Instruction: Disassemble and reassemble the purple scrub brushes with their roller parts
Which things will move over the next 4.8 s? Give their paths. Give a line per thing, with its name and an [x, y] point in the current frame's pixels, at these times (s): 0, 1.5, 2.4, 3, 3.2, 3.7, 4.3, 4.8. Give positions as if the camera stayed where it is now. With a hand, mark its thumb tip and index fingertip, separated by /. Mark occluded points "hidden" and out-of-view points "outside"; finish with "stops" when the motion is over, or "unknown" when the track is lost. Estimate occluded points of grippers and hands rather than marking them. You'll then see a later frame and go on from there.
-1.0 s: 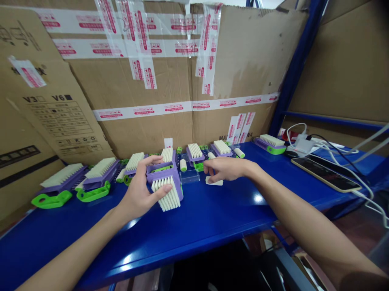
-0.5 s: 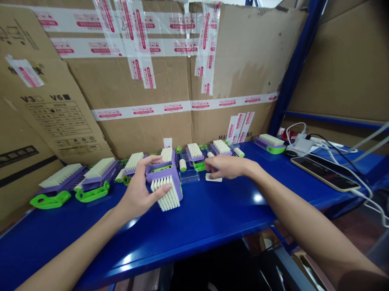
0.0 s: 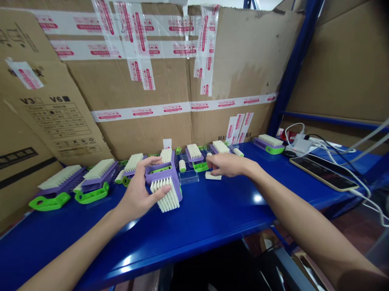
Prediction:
left hand: [168, 182]/[159, 159] [169, 182]/[159, 159] [169, 183]/[159, 160] [172, 187]/[158, 158] [174, 189]/[158, 158] [173, 186]/[162, 165] stops
right hand: [214, 172]/[211, 169] [216, 171]/[212, 168] [216, 168]/[212, 167] [207, 161]/[208, 163] [200, 160]/[203, 161] [183, 171]/[185, 170] [174, 198]/[182, 178] [176, 196]/[186, 179]

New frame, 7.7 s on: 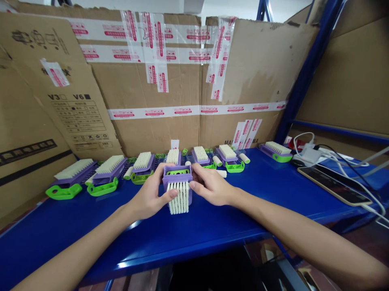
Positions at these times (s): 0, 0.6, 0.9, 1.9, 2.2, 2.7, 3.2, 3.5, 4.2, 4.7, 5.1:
purple scrub brush with white bristles: [178, 189] [178, 191] [179, 192] [184, 190] [185, 189] [183, 175] [176, 172] [176, 172] [175, 175] stops
small green plastic insert with holes: [177, 172] [178, 173] [179, 174] [184, 169] [185, 168] hidden hidden hidden [192, 166] stops
left hand: [178, 190]/[177, 170] [180, 192]/[178, 169] [183, 196]/[179, 170] [186, 204]/[183, 170] [187, 205]/[183, 171] [182, 184]/[177, 162] [173, 169]/[171, 160] [172, 169]/[172, 160] [173, 174]/[170, 163] [173, 174]/[172, 162] [176, 177]/[172, 163]
right hand: [188, 185]/[195, 181] [186, 192]/[196, 182] [186, 187]/[195, 180] [190, 175]/[200, 175] [190, 174]/[200, 173] [195, 167]/[200, 167] [191, 173]/[200, 173] [189, 176]/[203, 174] [186, 185]/[202, 178] stops

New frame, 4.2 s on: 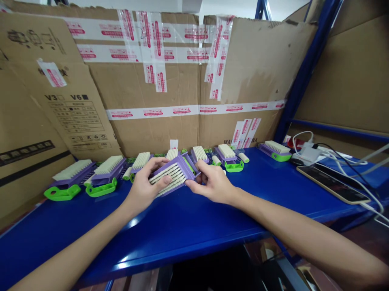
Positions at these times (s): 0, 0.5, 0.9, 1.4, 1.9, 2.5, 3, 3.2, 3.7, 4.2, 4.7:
left hand: [172, 174]/[169, 163] [171, 174]/[170, 162] [174, 177]/[171, 163] [171, 174]/[170, 163] [167, 174]/[171, 165] [167, 176]/[172, 164] [178, 186]/[176, 167] [181, 189]/[177, 167] [182, 192]/[171, 166] [183, 186]/[166, 158] [179, 178]/[163, 156]
right hand: [185, 184]/[201, 178] [186, 184]/[200, 178] [187, 183]/[200, 177] [188, 184]/[200, 177] [186, 186]/[201, 178] [183, 190]/[187, 164] [183, 188]/[188, 163] [184, 189]/[188, 163] [185, 188]/[188, 166] [187, 176]/[192, 170] [189, 168]/[188, 166]

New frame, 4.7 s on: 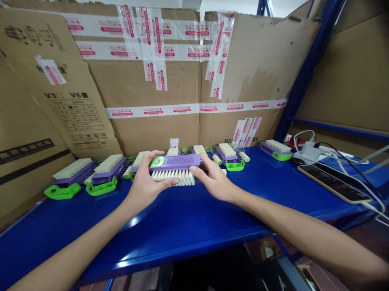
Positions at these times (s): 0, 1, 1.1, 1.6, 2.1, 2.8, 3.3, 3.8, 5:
purple scrub brush with white bristles: [174, 168] [176, 172] [176, 172] [175, 170] [173, 170] [168, 172] [167, 171] [170, 175] [170, 171]
left hand: [180, 177]/[164, 154] [168, 169]/[166, 158] [168, 170]/[166, 158] [168, 173]/[164, 156] [169, 170]/[159, 154] [165, 165]/[156, 153] [165, 166]/[154, 150] [170, 175]/[158, 154] [158, 172]/[156, 151]
right hand: [190, 167]/[189, 165] [191, 166]/[192, 163] [191, 166]/[192, 163] [190, 166]/[191, 167] [191, 164]/[189, 166] [186, 166]/[184, 172] [186, 167]/[179, 180] [186, 167]/[180, 181] [191, 158]/[184, 184]

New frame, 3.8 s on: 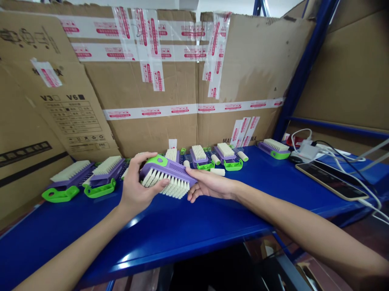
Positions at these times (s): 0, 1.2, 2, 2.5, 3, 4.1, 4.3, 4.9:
purple scrub brush with white bristles: [168, 176] [169, 171] [169, 170] [166, 169] [165, 169] [161, 161] stops
left hand: [168, 176]/[156, 155] [156, 173]/[154, 152] [165, 176]/[148, 151] [162, 177]/[144, 151] [163, 173]/[147, 150] [151, 154]/[145, 149] [152, 154]/[145, 148] [149, 152]/[148, 150]
right hand: [184, 167]/[179, 181] [189, 158]/[183, 184] [192, 159]/[182, 187] [192, 159]/[180, 183] [191, 158]/[179, 184] [182, 173]/[188, 172] [182, 176]/[190, 169] [184, 175]/[183, 166]

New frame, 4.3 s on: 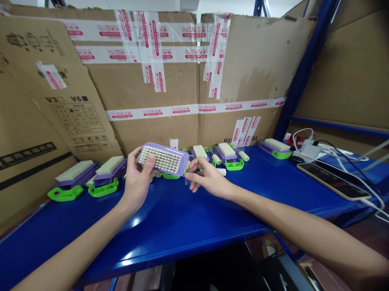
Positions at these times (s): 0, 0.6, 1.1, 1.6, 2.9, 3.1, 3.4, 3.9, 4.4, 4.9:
left hand: [153, 154]/[147, 148] [151, 152]/[150, 150] [152, 152]/[151, 151] [149, 151]/[149, 150] [156, 159]/[143, 146] [156, 159]/[144, 146] [157, 159]/[145, 146] [156, 159]/[144, 146] [156, 161]/[143, 146] [158, 164]/[143, 146]
right hand: [183, 175]/[191, 168] [186, 174]/[184, 165] [185, 175]/[184, 167] [187, 173]/[187, 176] [182, 182]/[188, 170] [182, 183]/[188, 170] [182, 184]/[187, 169] [182, 183]/[187, 169] [183, 186]/[188, 171] [189, 168]/[185, 176]

